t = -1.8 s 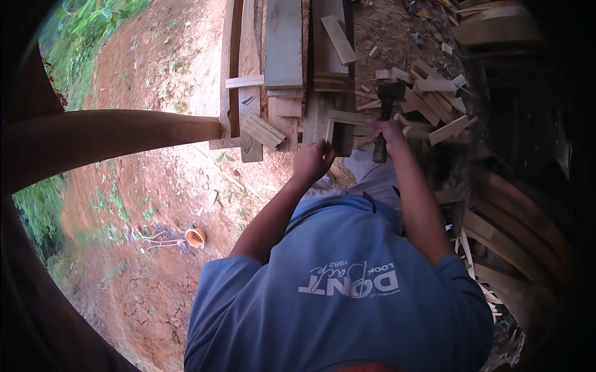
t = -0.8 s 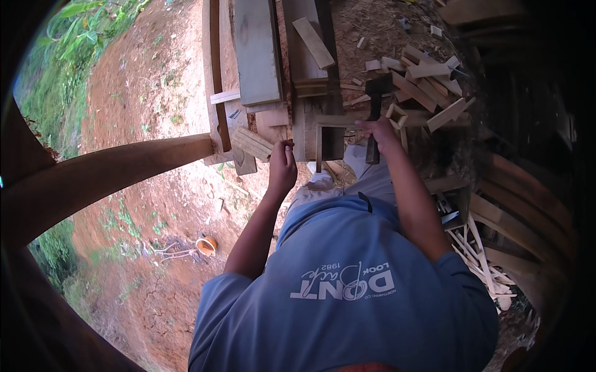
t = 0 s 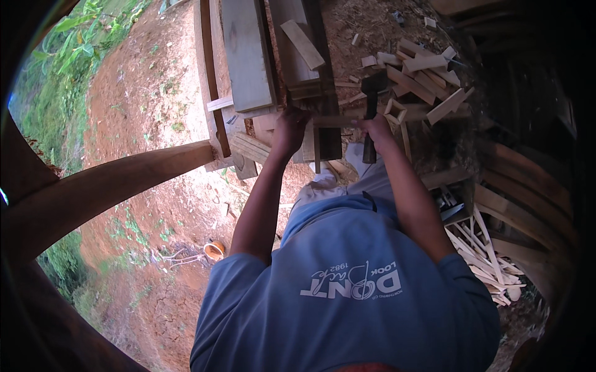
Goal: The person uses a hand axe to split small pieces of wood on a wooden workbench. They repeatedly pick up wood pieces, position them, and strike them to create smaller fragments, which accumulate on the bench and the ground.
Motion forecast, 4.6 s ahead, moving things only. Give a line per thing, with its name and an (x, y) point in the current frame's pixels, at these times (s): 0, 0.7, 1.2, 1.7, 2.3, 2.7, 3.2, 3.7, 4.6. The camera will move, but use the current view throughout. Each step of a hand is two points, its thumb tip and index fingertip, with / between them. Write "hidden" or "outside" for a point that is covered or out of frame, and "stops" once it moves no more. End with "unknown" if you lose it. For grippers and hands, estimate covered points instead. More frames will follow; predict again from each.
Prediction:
hand axe with dark handle: (372, 105) (372, 106) (372, 105) (372, 105) (372, 105) (373, 106) (373, 105) (373, 106) (358, 145)
right hand: (352, 122)/(364, 123) (352, 122)/(364, 123) (352, 121)/(363, 122) (353, 121)/(364, 121) (352, 121)/(364, 122) (352, 120)/(365, 120) (352, 120)/(365, 121) (353, 120)/(365, 119) (354, 157)/(360, 161)

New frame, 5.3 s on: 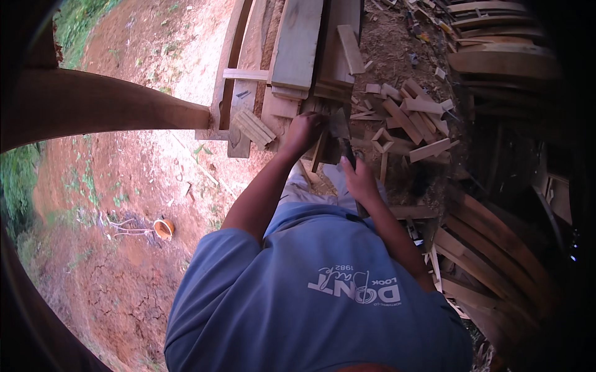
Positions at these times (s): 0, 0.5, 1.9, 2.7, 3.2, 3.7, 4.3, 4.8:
hand axe with dark handle: (348, 149) (345, 148) (344, 148) (361, 145) (371, 149) (373, 155) (367, 160) (359, 148)
narrow wooden strip: (319, 152) (319, 152) (319, 152) (319, 152) (312, 137) (285, 118) (279, 109) (278, 108)
left hand: (324, 124)/(326, 119) (324, 123)/(326, 118) (320, 125)/(323, 119) (320, 120)/(323, 109) (315, 151)/(306, 144) (277, 123)/(277, 107) (304, 128)/(298, 112) (325, 124)/(326, 117)
right hand: (342, 159)/(347, 166) (341, 158)/(346, 164) (340, 158)/(345, 162) (352, 156)/(362, 156) (359, 160)/(364, 161) (360, 166)/(365, 170) (354, 172)/(359, 176) (353, 159)/(357, 166)

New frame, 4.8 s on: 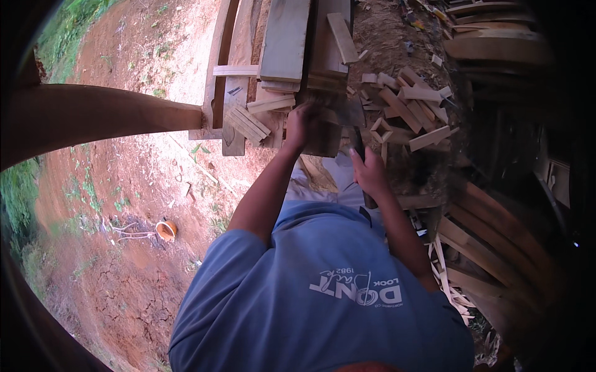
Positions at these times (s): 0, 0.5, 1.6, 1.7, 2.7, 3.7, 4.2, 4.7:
hand axe with dark handle: (357, 139) (348, 135) (342, 138) (340, 138) (348, 135) (349, 136) (347, 138) (341, 139)
right hand: (351, 151)/(356, 158) (340, 146)/(347, 146) (336, 146)/(344, 149) (335, 146)/(344, 148) (341, 145)/(347, 147) (340, 146)/(346, 148) stops

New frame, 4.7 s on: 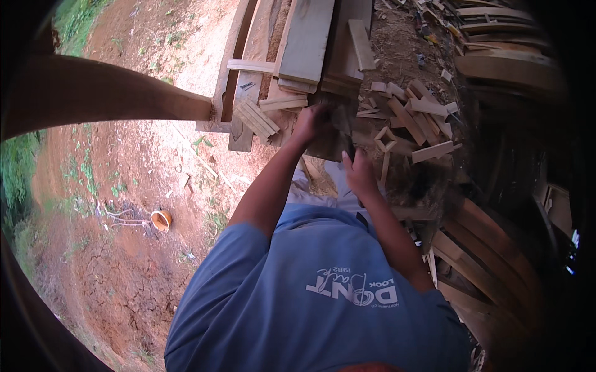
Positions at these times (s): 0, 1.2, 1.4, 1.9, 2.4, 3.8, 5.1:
hand axe with dark handle: (348, 145) (364, 155) (383, 163) (382, 170) (371, 172) (405, 172) (377, 143)
flat wooden slat: (332, 118) (339, 120) (349, 123) (351, 123) (348, 121) (382, 170) (349, 152)
narrow wooden strip: (283, 103) (283, 103) (283, 103) (283, 103) (283, 103) (286, 101) (336, 136)
left hand: (333, 125)/(333, 107) (332, 124)/(332, 106) (330, 124)/(329, 107) (329, 121)/(339, 106) (329, 116)/(334, 101) (281, 111)/(280, 97) (337, 147)/(342, 126)
right hand: (343, 154)/(351, 153) (353, 167)/(358, 172) (363, 174)/(371, 176) (361, 180)/(368, 182) (352, 184)/(360, 187) (377, 182)/(383, 174) (348, 150)/(359, 157)

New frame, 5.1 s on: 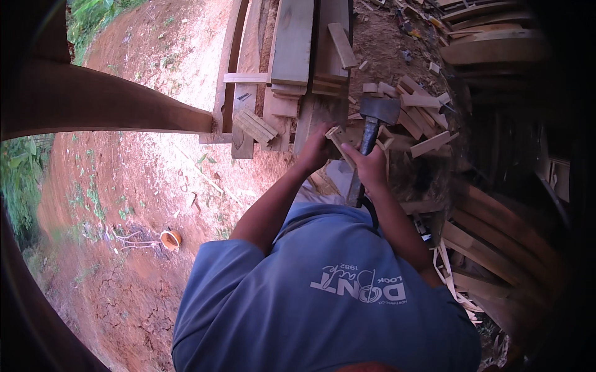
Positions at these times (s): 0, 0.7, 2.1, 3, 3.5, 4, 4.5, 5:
hand axe with dark handle: (371, 136) (370, 138) (373, 139) (368, 139) (368, 137) (357, 131) stops
left hand: (334, 146)/(336, 125) (338, 150)/(338, 126) (338, 150)/(339, 127) (342, 154)/(349, 153) (337, 147)/(345, 150) (327, 146)/(323, 123) (321, 142)/(333, 128) (324, 140)/(335, 131)

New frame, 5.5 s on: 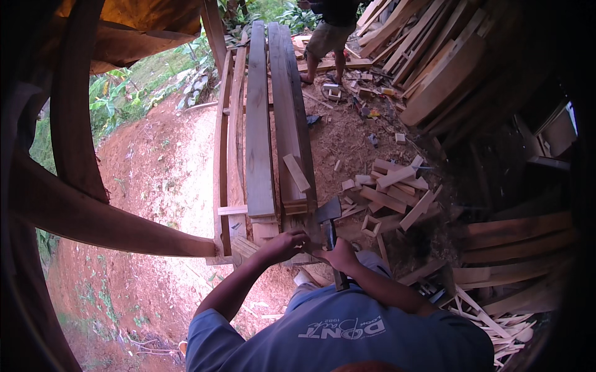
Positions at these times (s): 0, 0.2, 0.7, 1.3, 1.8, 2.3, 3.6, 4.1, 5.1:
hand axe with dark handle: (332, 233) (332, 234) (339, 233) (338, 234) (338, 235) (338, 233) (368, 227) (355, 256) (342, 253)
flat wooden slat: (315, 249) (315, 250) (324, 252) (326, 251) (324, 252) (323, 252) (328, 255) (330, 254) (333, 253)
left hand: (303, 251)/(309, 242) (304, 250)/(310, 242) (308, 253)/(315, 237) (309, 252)/(315, 239) (306, 258)/(302, 251) (319, 249)/(332, 252) stops
right hand: (315, 254)/(329, 248) (315, 255)/(332, 250) (322, 253)/(338, 250) (322, 252)/(334, 250) (322, 253)/(334, 252) (324, 251)/(337, 250) (364, 240)/(370, 243) (354, 264)/(356, 256) (341, 262)/(346, 254)

